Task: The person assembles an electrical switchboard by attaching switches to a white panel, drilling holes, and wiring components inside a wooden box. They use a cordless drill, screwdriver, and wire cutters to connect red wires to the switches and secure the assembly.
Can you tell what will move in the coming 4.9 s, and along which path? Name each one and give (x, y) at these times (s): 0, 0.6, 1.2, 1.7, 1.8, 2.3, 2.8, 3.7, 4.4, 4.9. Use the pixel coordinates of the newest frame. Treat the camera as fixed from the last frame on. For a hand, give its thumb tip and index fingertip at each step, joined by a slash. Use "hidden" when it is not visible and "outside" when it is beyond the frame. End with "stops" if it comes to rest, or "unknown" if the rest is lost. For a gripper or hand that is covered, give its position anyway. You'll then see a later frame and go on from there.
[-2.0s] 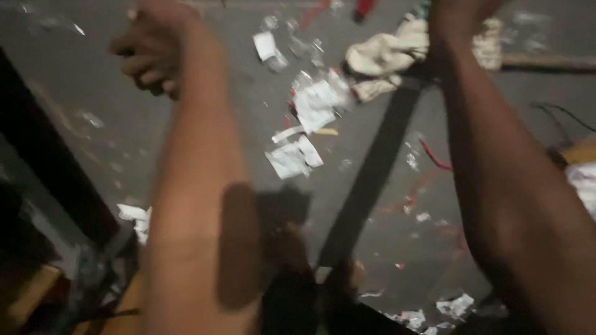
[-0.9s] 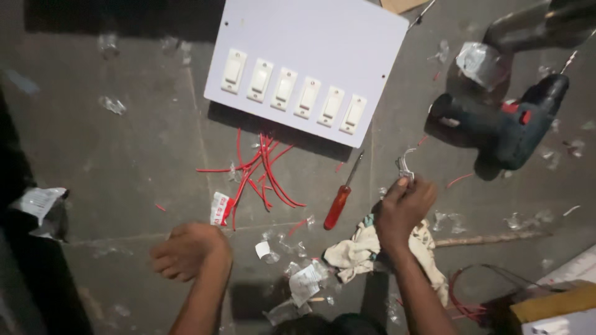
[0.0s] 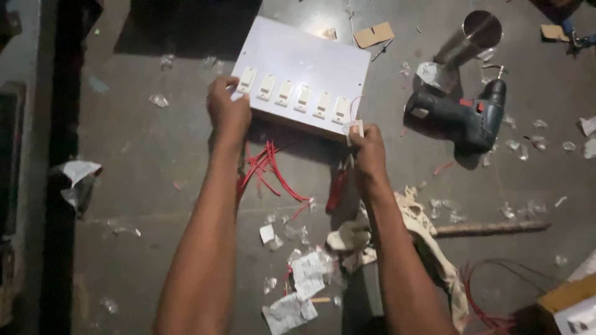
white six-switch switchboard box: (300, 78) (257, 203) (258, 215) stops
small white LED module with yellow center: (354, 129) (335, 237) (235, 226) (238, 223) (235, 217) (201, 186) (200, 177) stops
left hand: (244, 98)/(232, 83) (203, 263)/(187, 250) (238, 239)/(236, 228) (223, 228)/(226, 216) (226, 229)/(221, 211) (196, 196)/(161, 175) (194, 199)/(179, 185) (195, 197)/(182, 189) (197, 196)/(182, 186) (197, 202)/(196, 183)
right hand: (351, 129)/(353, 136) (332, 243)/(334, 243) (240, 236)/(245, 228) (257, 220)/(257, 215) (252, 220)/(252, 212) (223, 186)/(218, 177) (221, 183)/(218, 177) (225, 184)/(215, 175) (230, 190)/(211, 172) (222, 191)/(212, 173)

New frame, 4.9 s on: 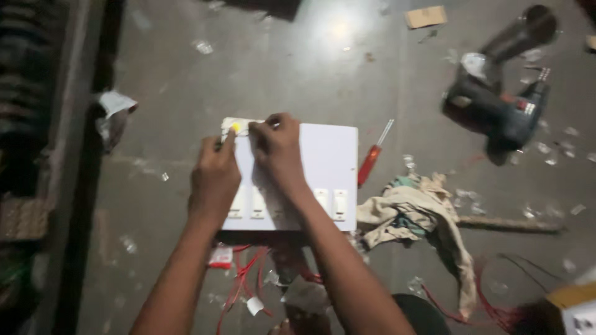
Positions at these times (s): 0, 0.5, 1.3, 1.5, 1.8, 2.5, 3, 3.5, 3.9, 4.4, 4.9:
dark teal cordless drill: (505, 116) (505, 116) (523, 130) (538, 203) outside (466, 190) (427, 144) (470, 50) stops
left hand: (230, 150)/(233, 131) (225, 150)/(196, 127) (181, 173)/(164, 162) (174, 208)/(161, 200) (169, 234)/(158, 228) (393, 74)/(387, 59) (383, 14)/(368, 19) (386, 9)/(359, 30) (383, 23)/(368, 38) (387, 21)/(371, 36) (387, 9)/(374, 24)
right hand: (256, 144)/(250, 123) (474, 112)/(454, 129) (542, 128)/(530, 125) (509, 184)/(501, 179) (462, 216)/(453, 211) (429, 185)/(426, 178) (407, 181)/(443, 153) outside outside outside outside

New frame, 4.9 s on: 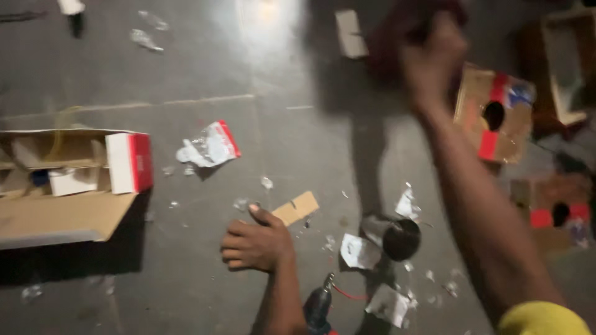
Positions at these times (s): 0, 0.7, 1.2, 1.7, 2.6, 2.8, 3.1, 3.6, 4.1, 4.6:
maroon plastic divided basket: (414, 33) (394, 42) (388, 50) (388, 48) (385, 60) (381, 61) (378, 64) (368, 56) (368, 56) hidden
left hand: (252, 205)/(241, 227) (253, 206)/(240, 230) (253, 210)/(240, 231) (254, 207)/(239, 229) (254, 206)/(241, 228) (254, 205)/(239, 227) (254, 205)/(239, 226) (251, 206)/(237, 229) (250, 201)/(230, 220) outside
right hand: (412, 24)/(426, 24) (431, 71)/(433, 53) (420, 90)/(419, 70) (425, 85)/(430, 68) (416, 79)/(417, 60) (411, 82)/(418, 63) (418, 77)/(419, 57) (441, 86)/(444, 72) (368, 325)/(365, 324) outside

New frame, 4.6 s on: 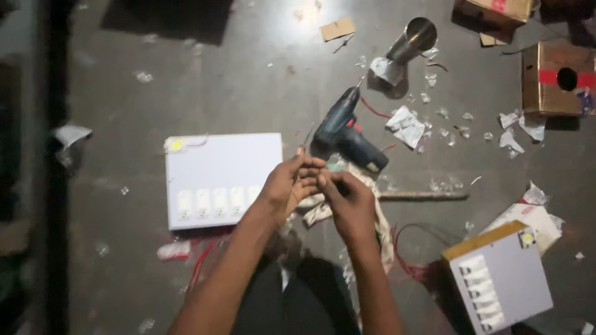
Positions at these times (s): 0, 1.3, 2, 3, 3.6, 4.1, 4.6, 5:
white six-switch switchboard box: (223, 181) (233, 173) (268, 181) stops
small white LED module with yellow center: (176, 145) (176, 145) (176, 145) (176, 145) (176, 145) (210, 164) (208, 164) (201, 160)
dark teal cordless drill: (343, 132) (339, 126) (317, 233) (286, 180) (276, 175) (249, 165) (256, 146) (241, 139)
small black screw: hidden hidden (232, 185) (222, 163) (228, 164) (202, 160) (202, 160) hidden
left hand: (299, 147)/(323, 161) (152, 172)/(147, 175) (210, 179)/(226, 179) (228, 180)/(233, 157) (233, 184)/(240, 160) (214, 169)/(195, 155) (209, 171)/(198, 159) (169, 134)/(154, 121)
right hand: (324, 181)/(324, 184) (337, 145)/(353, 115) (290, 264)/(296, 241) (268, 198)/(265, 175) (264, 196)/(259, 178) (241, 192)/(240, 161) (245, 168)/(243, 149) (231, 164)/(212, 149)

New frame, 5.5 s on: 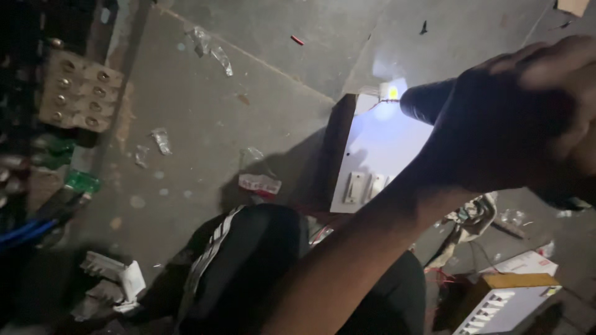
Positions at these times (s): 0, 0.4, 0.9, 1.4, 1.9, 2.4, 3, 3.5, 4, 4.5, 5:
small white LED module with yellow center: (392, 92) (392, 92) (392, 92) (393, 87) (371, 107) (371, 105) (372, 103) (379, 105) (366, 96) (371, 101) (378, 108)
dark teal cordless drill: (447, 102) (435, 110) (504, 113) (490, 115) (491, 115) (484, 112) (480, 115) (482, 124) (461, 105) (462, 248) (447, 265)
small black screw: (424, 28) (424, 28) (424, 28) (424, 28) (424, 28) (424, 28) (424, 28) (424, 28) (424, 28) (407, 68) (390, 108)
left hand: (571, 134)/(555, 124) (580, 135)/(565, 108) (387, 52)/(395, 35) (384, 78)/(407, 59) (361, 97)/(361, 88) (355, 96)/(361, 91) (361, 95)/(363, 88) (364, 91)/(363, 87) (356, 86)/(355, 82) (437, 30)/(411, 25) (401, 137)/(397, 140)
right hand: (400, 144)/(378, 101) (413, 137)/(392, 91) (477, 138)/(450, 89) (462, 146)/(425, 98) (470, 154)/(418, 102) (460, 159)/(437, 110) (447, 151)/(417, 112) (440, 125)/(401, 97) (460, 148)/(457, 99) (423, 260)/(422, 222) (425, 285)/(412, 266)

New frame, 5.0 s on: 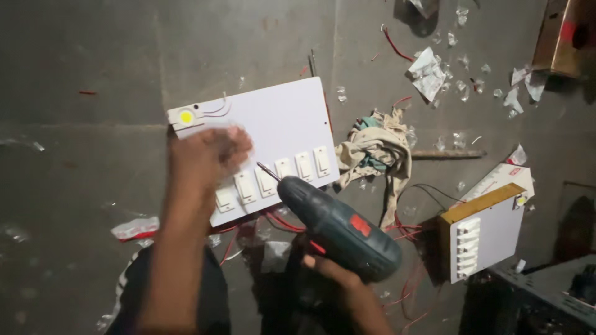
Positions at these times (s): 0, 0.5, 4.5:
dark teal cordless drill: (343, 231) (318, 200) (192, 109)
small black screw: (214, 111) (212, 157) hidden
left hand: (234, 133)/(237, 136) (209, 159)/(225, 152) (165, 84)/(165, 92)
right hand: (317, 261)/(315, 245) (284, 222)/(286, 205) (208, 142)/(207, 129)

